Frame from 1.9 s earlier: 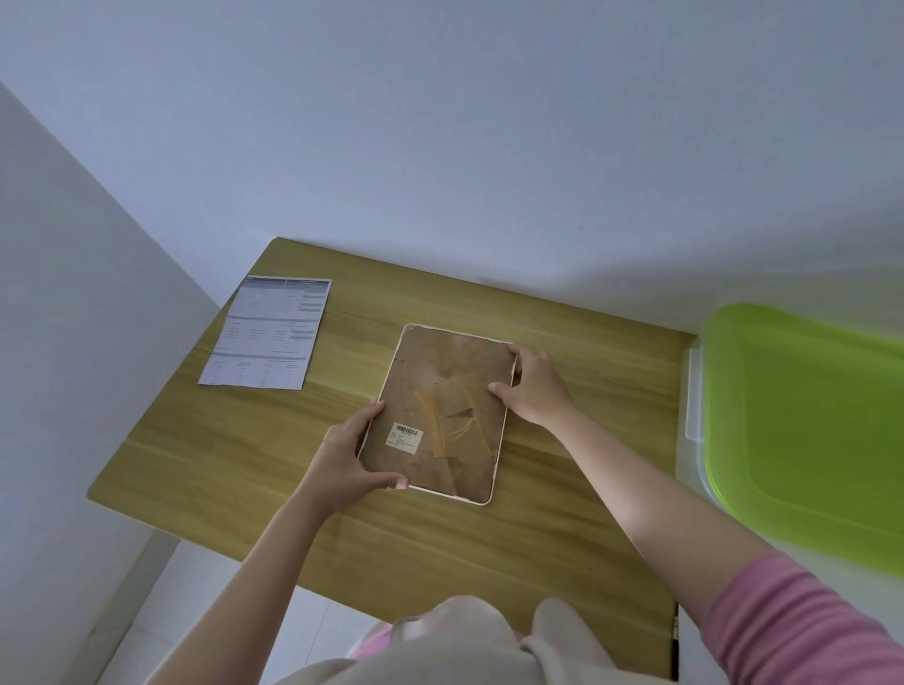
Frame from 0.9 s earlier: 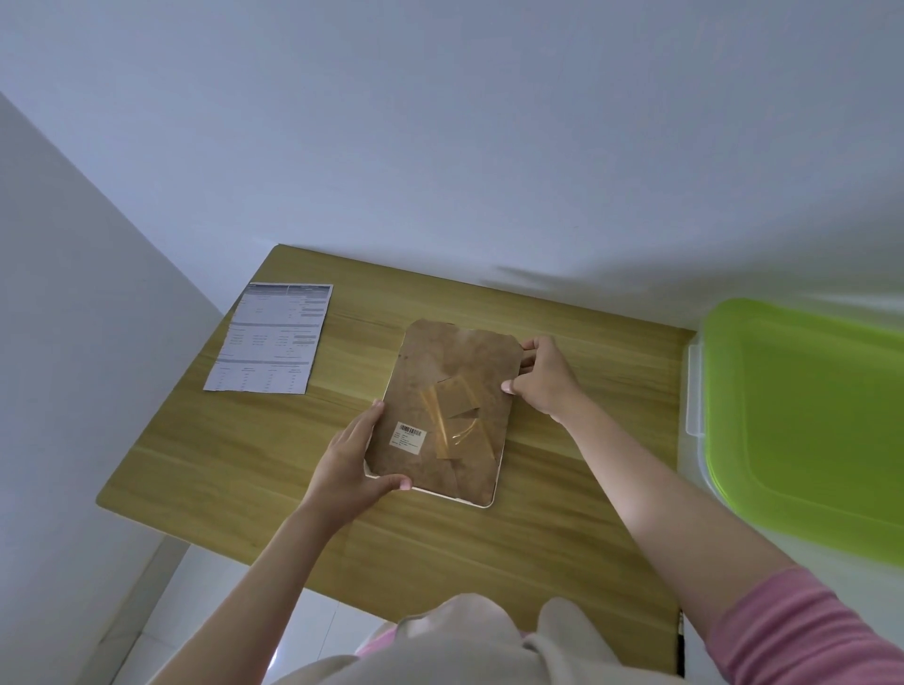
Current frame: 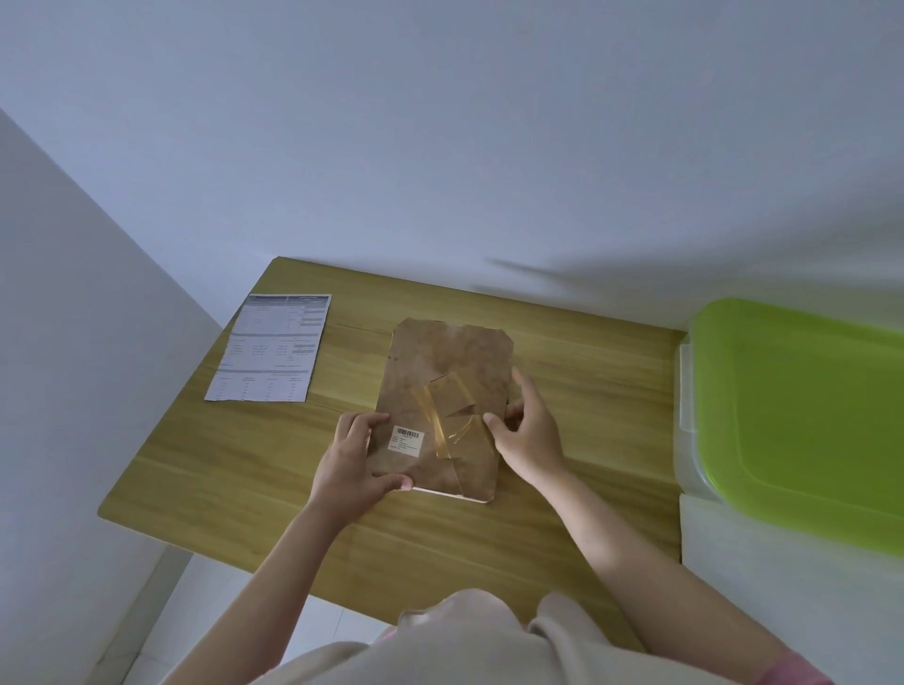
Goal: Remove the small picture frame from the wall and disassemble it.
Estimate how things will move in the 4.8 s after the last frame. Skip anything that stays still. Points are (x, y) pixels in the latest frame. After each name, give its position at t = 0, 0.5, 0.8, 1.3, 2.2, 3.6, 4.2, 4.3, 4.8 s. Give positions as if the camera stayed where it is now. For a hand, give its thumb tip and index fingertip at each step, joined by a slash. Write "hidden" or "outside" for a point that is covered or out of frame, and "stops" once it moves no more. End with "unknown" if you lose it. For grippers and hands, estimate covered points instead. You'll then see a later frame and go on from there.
brown frame backing board: (441, 407) (429, 400) (410, 384) (531, 382) (554, 398) stops
sheet headed SPECIFICATION: hidden hidden hidden (406, 397) (406, 397) (393, 391) (373, 374) (373, 371) (509, 471)
left hand: (416, 486)/(386, 419) (401, 479)/(374, 415) (371, 462)/(355, 396) (487, 444)/(475, 383) (518, 447)/(504, 406) (357, 451)/(361, 404) (352, 455)/(362, 398) (355, 452)/(361, 395) (452, 496)/(462, 462)
right hand: (488, 413)/(510, 365) (483, 429)/(489, 399) (465, 419)/(473, 389) (589, 418)/(602, 396) (581, 437)/(612, 419) (430, 381)/(452, 338) (434, 409)/(425, 386) (438, 408)/(425, 385) (566, 504)/(561, 477)

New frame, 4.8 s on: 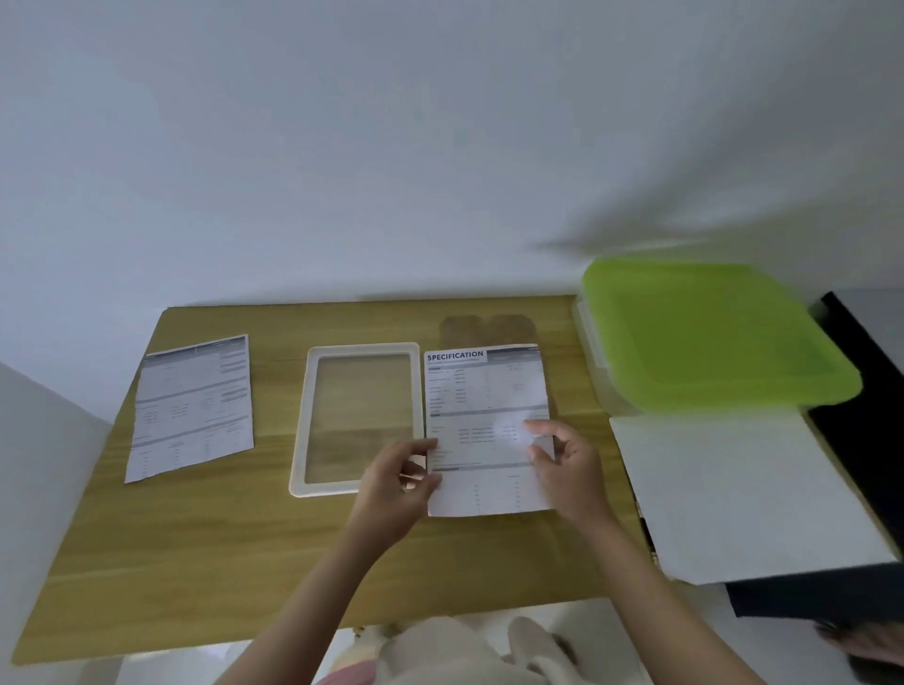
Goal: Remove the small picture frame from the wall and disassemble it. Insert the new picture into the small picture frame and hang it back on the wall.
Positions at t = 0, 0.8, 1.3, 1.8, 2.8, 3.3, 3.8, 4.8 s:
sheet headed SPECIFICATION: (489, 429) (680, 503) (676, 491) (673, 486) (682, 486) stops
truck picture with printed tables on its back: (192, 407) (192, 407) (192, 407) (192, 407) (192, 407) (196, 405) (185, 409) (355, 418)
left hand: (438, 477)/(437, 444) (641, 551)/(634, 523) (642, 530)/(629, 501) (630, 521)/(616, 492) (150, 479)/(129, 466) (165, 458)/(139, 441) (155, 467)/(140, 450) (314, 479)/(303, 453)
right hand: (533, 449)/(524, 427) (729, 529)/(728, 509) (726, 522)/(730, 501) (714, 507)/(716, 490) (240, 420)/(246, 391) (209, 390)/(223, 337) (204, 398)/(217, 346) (392, 436)/(404, 404)

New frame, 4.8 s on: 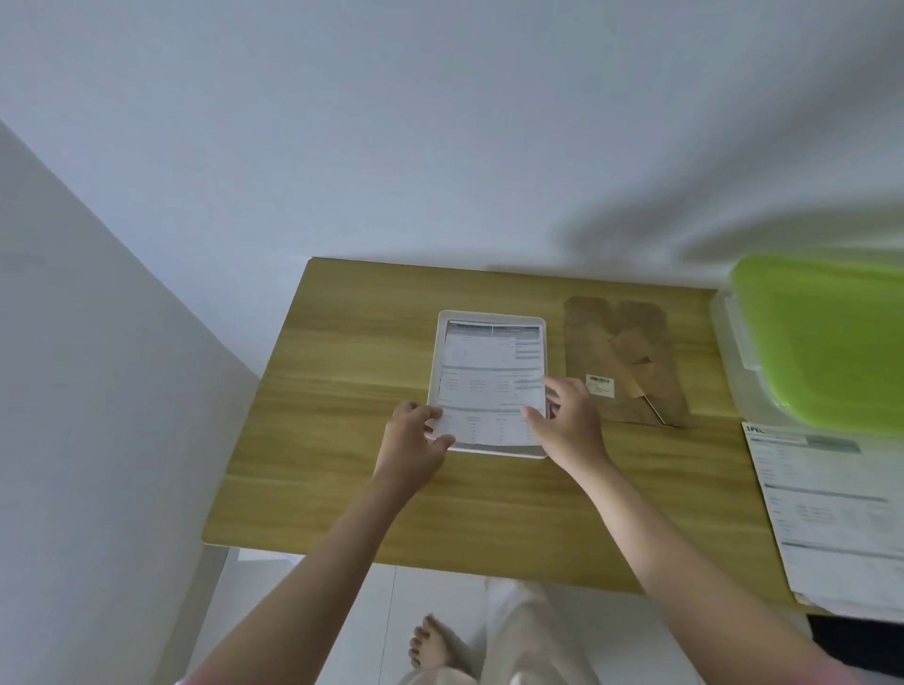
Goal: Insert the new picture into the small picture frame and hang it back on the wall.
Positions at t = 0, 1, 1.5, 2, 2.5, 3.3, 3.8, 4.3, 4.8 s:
brown frame backing board: (624, 359) (624, 359) (624, 359) (624, 359) (633, 363) (490, 381) stops
left hand: (450, 436)/(439, 410) (452, 431)/(440, 416) (561, 427)/(547, 407) (623, 411)/(590, 381) (608, 409)/(596, 376) (448, 423)/(433, 391) (445, 419)/(433, 392) (431, 419)/(434, 401) (438, 426)/(435, 404)
right hand: (526, 408)/(538, 379) (526, 421)/(534, 387) (633, 445)/(643, 419) (661, 397)/(674, 371) (665, 390)/(683, 371) (516, 405)/(537, 387) (517, 401)/(538, 383) (528, 417)/(536, 394) (528, 418)/(536, 395)

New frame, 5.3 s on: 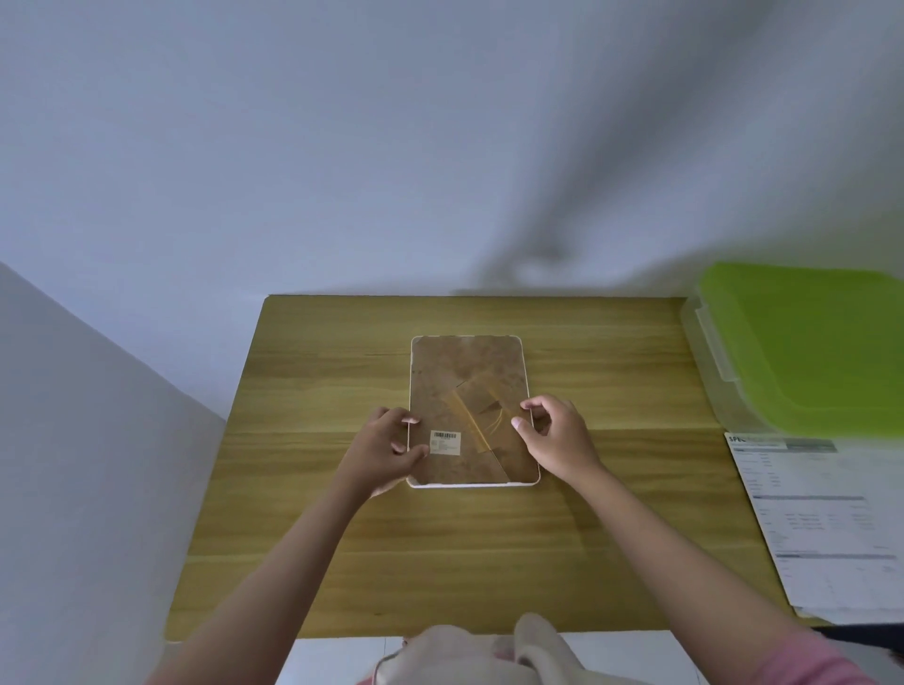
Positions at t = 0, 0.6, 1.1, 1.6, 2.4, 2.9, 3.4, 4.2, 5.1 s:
brown frame backing board: (470, 408) (470, 410) (476, 398) (491, 334) hidden hidden hidden hidden hidden
small white picture frame: (470, 410) (468, 416) (475, 404) (490, 338) (415, 333) (427, 331) (579, 247) outside hidden
truck picture with printed tables on its back: hidden hidden hidden hidden (410, 335) (421, 335) (595, 243) hidden hidden
left hand: (427, 447)/(418, 419) (424, 383)/(416, 349) (423, 383)/(423, 347) (438, 336)/(429, 264) (469, 375)/(450, 282) (327, 348)/(336, 306) (483, 275)/(486, 218) outside unknown
right hand: (514, 420)/(520, 407) (512, 369)/(512, 342) (512, 362)/(517, 332) (544, 289)/(554, 252) (489, 283)/(493, 229) (531, 271)/(528, 216) (730, 143)/(748, 69) outside unknown

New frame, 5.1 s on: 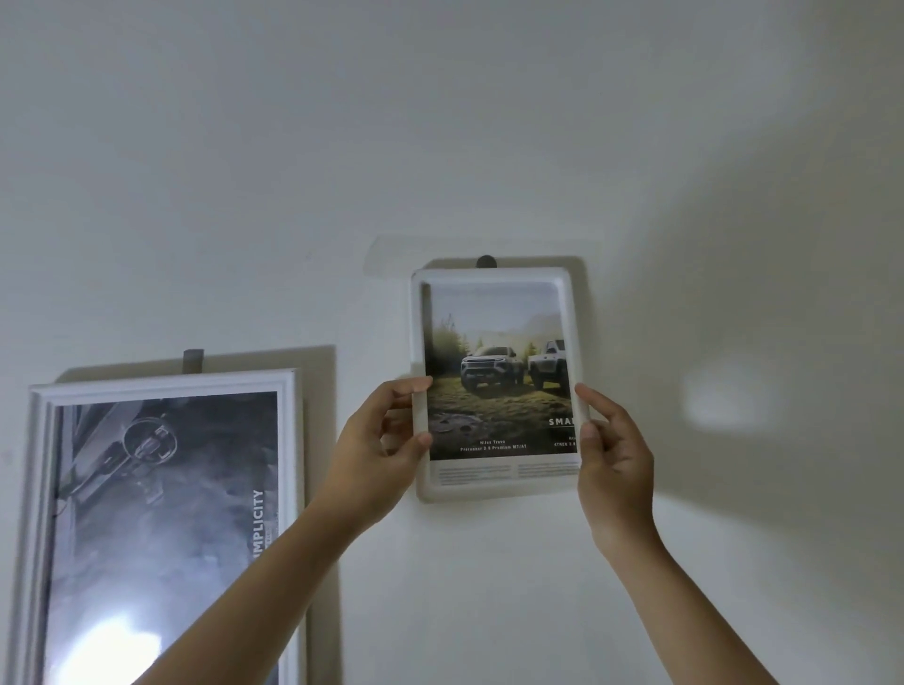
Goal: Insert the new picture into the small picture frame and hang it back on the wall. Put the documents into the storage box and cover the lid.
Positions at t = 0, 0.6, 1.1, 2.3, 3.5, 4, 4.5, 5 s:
left hand: (431, 434)/(436, 387) (428, 454)/(429, 404) (424, 481)/(415, 427) outside unknown
right hand: (584, 422)/(574, 386) (566, 455)/(573, 412) (555, 469)/(574, 414) outside outside unknown

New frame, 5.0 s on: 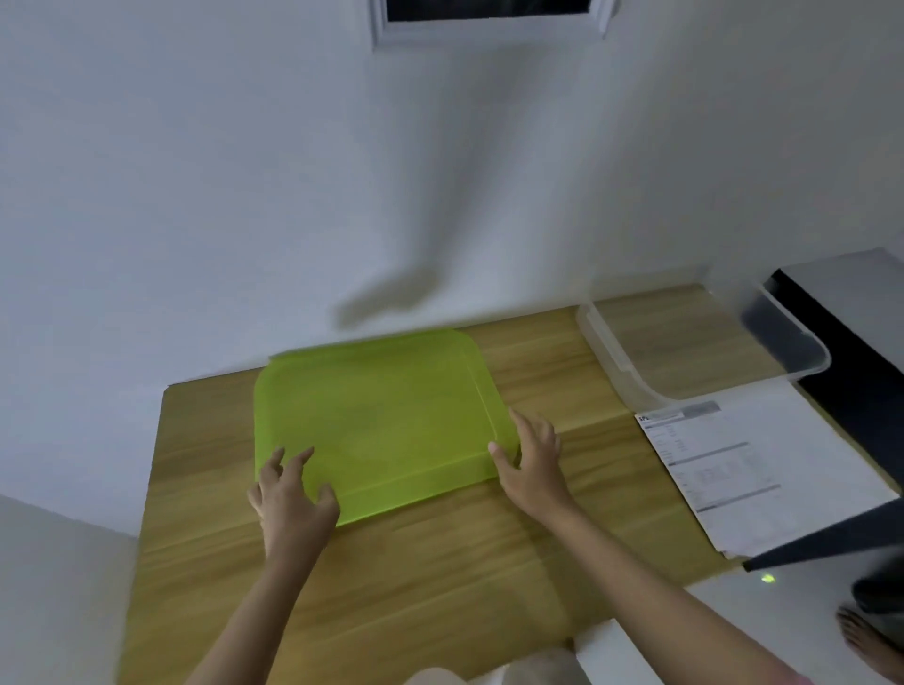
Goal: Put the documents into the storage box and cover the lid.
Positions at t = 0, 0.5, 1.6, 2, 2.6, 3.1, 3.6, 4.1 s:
sheet headed SPECIFICATION: (712, 472) (712, 472) (723, 467) (799, 486) (718, 349) (658, 335) (651, 338) (658, 337)
stack of large white papers: (770, 463) (770, 463) (771, 454) (861, 482) (778, 335) (709, 320) (703, 324) (711, 325)
left hand: (325, 492)/(310, 454) (622, 527)/(619, 494) (716, 506)/(702, 483) (783, 526)/(770, 485) (706, 378)/(694, 343) (641, 350)/(630, 327) (637, 360)/(623, 333) (661, 352)/(627, 325)
right hand: (491, 444)/(509, 413) (758, 538)/(774, 518) (789, 514)/(790, 502) (878, 530)/(886, 501) (783, 373)/(800, 353) (708, 349)/(715, 334) (708, 352)/(723, 335) (714, 330)/(735, 332)

